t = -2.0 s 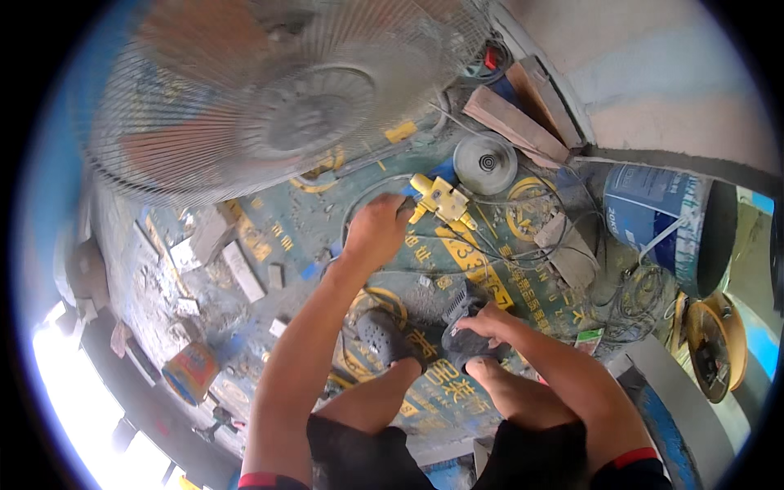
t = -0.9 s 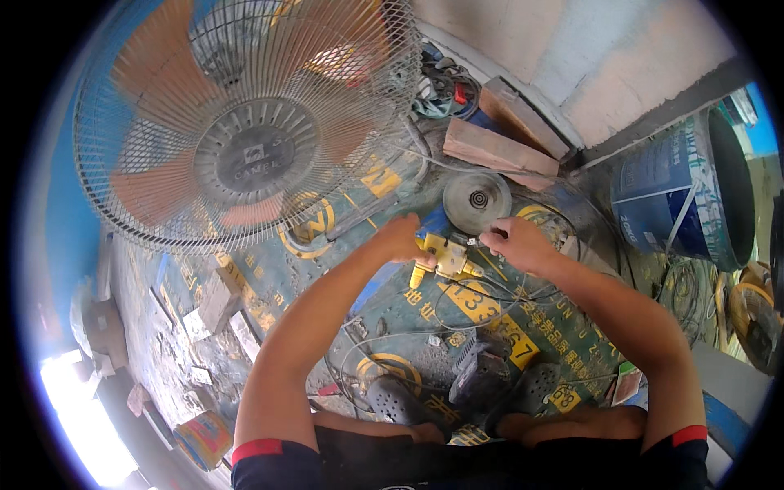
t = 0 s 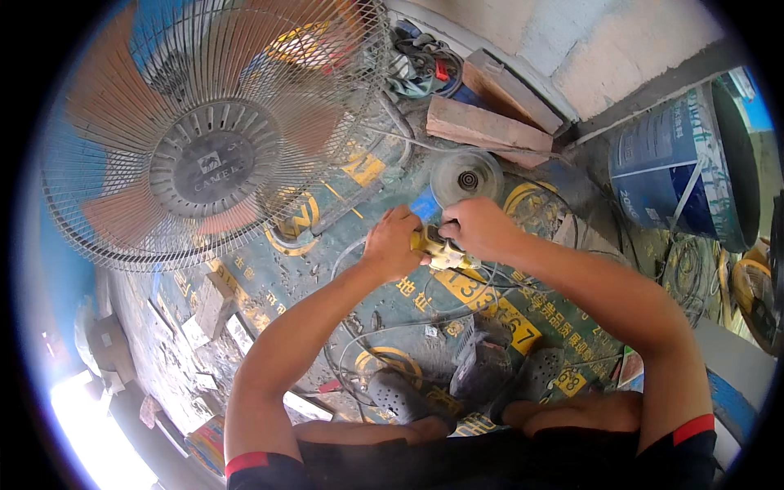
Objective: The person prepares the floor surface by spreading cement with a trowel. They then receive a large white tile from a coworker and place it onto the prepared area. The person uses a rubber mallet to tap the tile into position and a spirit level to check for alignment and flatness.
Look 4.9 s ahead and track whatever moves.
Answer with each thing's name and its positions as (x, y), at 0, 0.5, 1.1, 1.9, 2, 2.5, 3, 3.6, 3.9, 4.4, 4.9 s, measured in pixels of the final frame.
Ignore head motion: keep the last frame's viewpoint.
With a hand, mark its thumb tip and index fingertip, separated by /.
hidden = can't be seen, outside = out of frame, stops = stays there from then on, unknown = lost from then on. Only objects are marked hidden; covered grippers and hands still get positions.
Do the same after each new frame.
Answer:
yellow multi-outlet power socket: (442, 251) (442, 239) (427, 238) (427, 238) (427, 238) (427, 238) (427, 238) hidden hidden hidden hidden
dusty grey power tool with red light: (480, 365) (480, 365) (476, 359) (409, 308) (409, 308) (409, 308) (409, 308) hidden hidden hidden hidden
black plug with cord: (450, 228) (445, 214) (435, 215) (435, 215) (435, 215) hidden hidden hidden hidden hidden hidden
left hand: (425, 260)/(419, 233) (419, 237)/(413, 211) (382, 219)/(378, 203) (375, 265)/(373, 252) (366, 274)/(364, 257) (338, 465)/(339, 460) outside (711, 398)/(693, 373) (777, 282)/(774, 295) unknown
right hand: (444, 232)/(452, 230) (447, 212)/(449, 189) (485, 380)/(453, 371) (494, 355)/(482, 314) (555, 363)/(545, 336) (622, 453)/(624, 434) outside unknown

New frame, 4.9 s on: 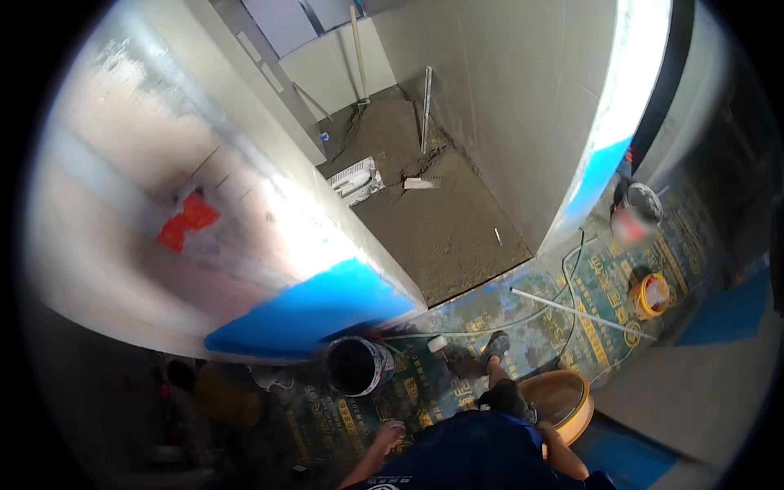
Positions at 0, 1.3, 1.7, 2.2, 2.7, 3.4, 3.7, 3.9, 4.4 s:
white marker pen: (497, 235) (497, 235) (497, 235) (497, 235) (497, 235) (521, 289) hidden hidden hidden
left hand: (403, 425)/(406, 426) (459, 327)/(454, 332) (472, 292)/(456, 296) (459, 270)/(453, 268) (459, 270)/(453, 267) (462, 284)/(455, 282) (463, 293)/(455, 291) (462, 296)/(454, 294) (451, 333)/(447, 341)
right hand: (534, 433)/(533, 431) (524, 285)/(524, 284) (492, 288)/(495, 291) (489, 249)/(493, 248) (489, 255)/(493, 254) (522, 296)/(531, 298) (534, 320)/(538, 322) (540, 326)/(543, 330) (531, 273)/(530, 270)

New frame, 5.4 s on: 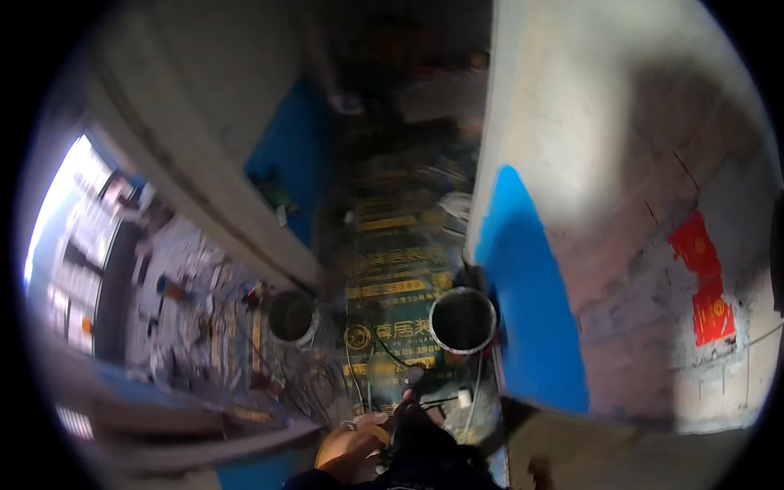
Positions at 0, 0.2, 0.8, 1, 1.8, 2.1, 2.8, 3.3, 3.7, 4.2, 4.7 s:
left hand: (385, 448)/(380, 449) (358, 424)/(357, 423) (470, 351)/(468, 339) (560, 420)/(560, 378) (535, 370)/(528, 356) (508, 384)/(501, 375) (605, 370)/(597, 373) (642, 301)/(638, 307) (670, 249)/(667, 253) (684, 261)/(682, 263) (686, 255)/(683, 257)
right hand: (523, 453)/(525, 450) (489, 443)/(490, 437) (504, 472)/(504, 475) outside outside (586, 472)/(582, 472) (677, 368)/(675, 370) (702, 346)/(699, 349) (703, 368)/(703, 368) (706, 348)/(705, 348) (711, 354)/(707, 355)

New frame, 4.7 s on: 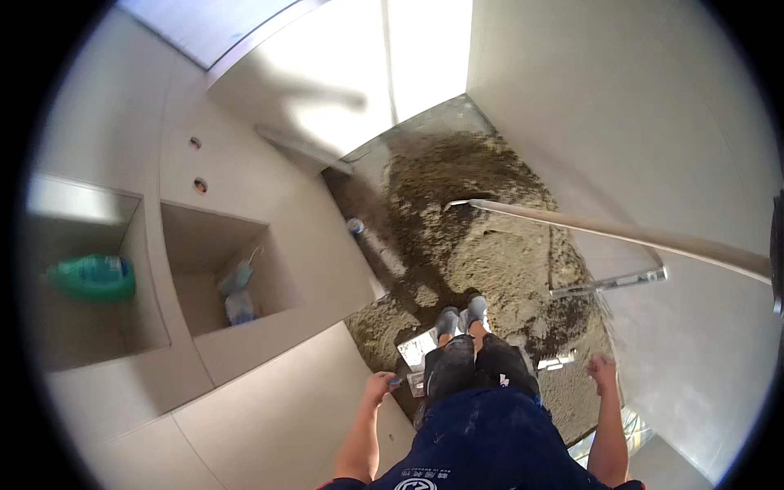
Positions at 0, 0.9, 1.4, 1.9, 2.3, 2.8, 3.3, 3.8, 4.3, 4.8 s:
left hand: (392, 374)/(395, 374) (449, 339)/(445, 341) (427, 378)/(434, 370) (466, 320)/(462, 321) (459, 311)/(461, 313) (509, 334)/(507, 335) (542, 351)/(537, 351) (550, 310)/(544, 308) (569, 303)/(563, 303) (591, 301)/(586, 298)
right hand: (595, 355)/(592, 358) (545, 429)/(545, 428) (579, 422)/(577, 422) (514, 447)/(514, 448) (464, 462)/(462, 459) (496, 460)/(496, 458) (503, 469)/(502, 468) (501, 453)/(499, 450) (470, 423)/(468, 419) (484, 412)/(480, 407)

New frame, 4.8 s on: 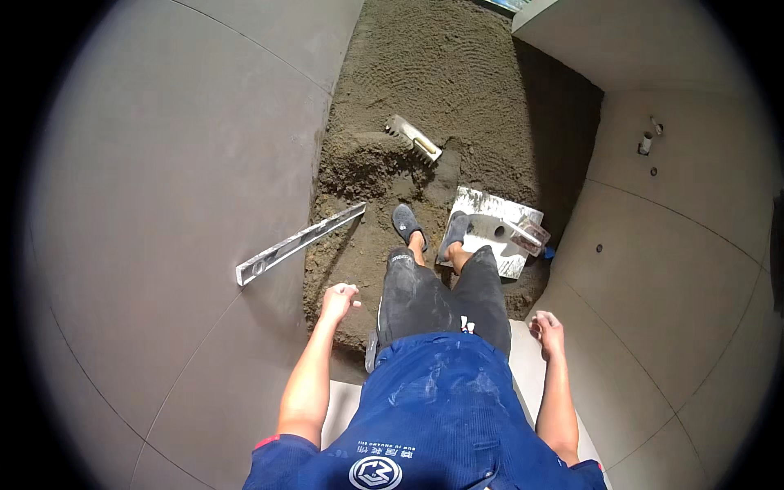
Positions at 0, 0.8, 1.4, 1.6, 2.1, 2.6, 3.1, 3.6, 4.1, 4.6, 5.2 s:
left hand: (353, 287)/(357, 292) (340, 293)/(345, 297) (338, 292)/(342, 296) (334, 278)/(338, 280) (342, 278)/(346, 275) (336, 233)/(343, 227) (378, 151)/(379, 154) (336, 223)/(337, 224) (328, 129)/(328, 127) unknown
right hand: (538, 315)/(535, 314) (541, 286)/(538, 284) (527, 274)/(524, 271) (514, 310)/(512, 310) (541, 267)/(540, 265) (551, 194)/(549, 194) (560, 3)/(529, 8) outside (650, 17)/(651, 4) (692, 38)/(681, 21) (680, 35)/(673, 25)

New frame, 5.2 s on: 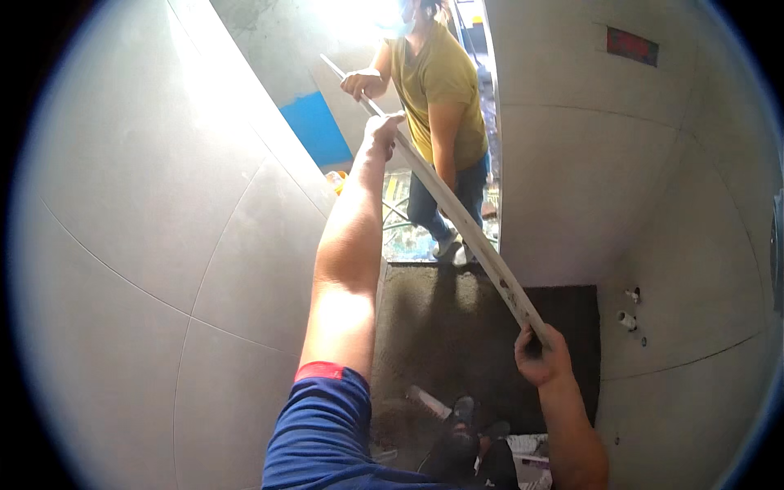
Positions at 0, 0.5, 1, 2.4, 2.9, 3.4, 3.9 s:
large white tile: (441, 196) (431, 179) (393, 161) (432, 210) (441, 242) (457, 285) (483, 292)
left hand: (398, 115)/(391, 123) (406, 145)/(404, 139) (387, 128)/(389, 130) (415, 259)/(410, 248) (445, 340)/(435, 326) (488, 365)/(475, 355) (462, 339)/(443, 320)
right hand: (532, 322)/(524, 320) (536, 342)/(527, 343) (521, 349)/(509, 350) (496, 406)/(481, 415) (504, 399)/(501, 406) (510, 408)/(494, 412) (507, 391)/(504, 388)

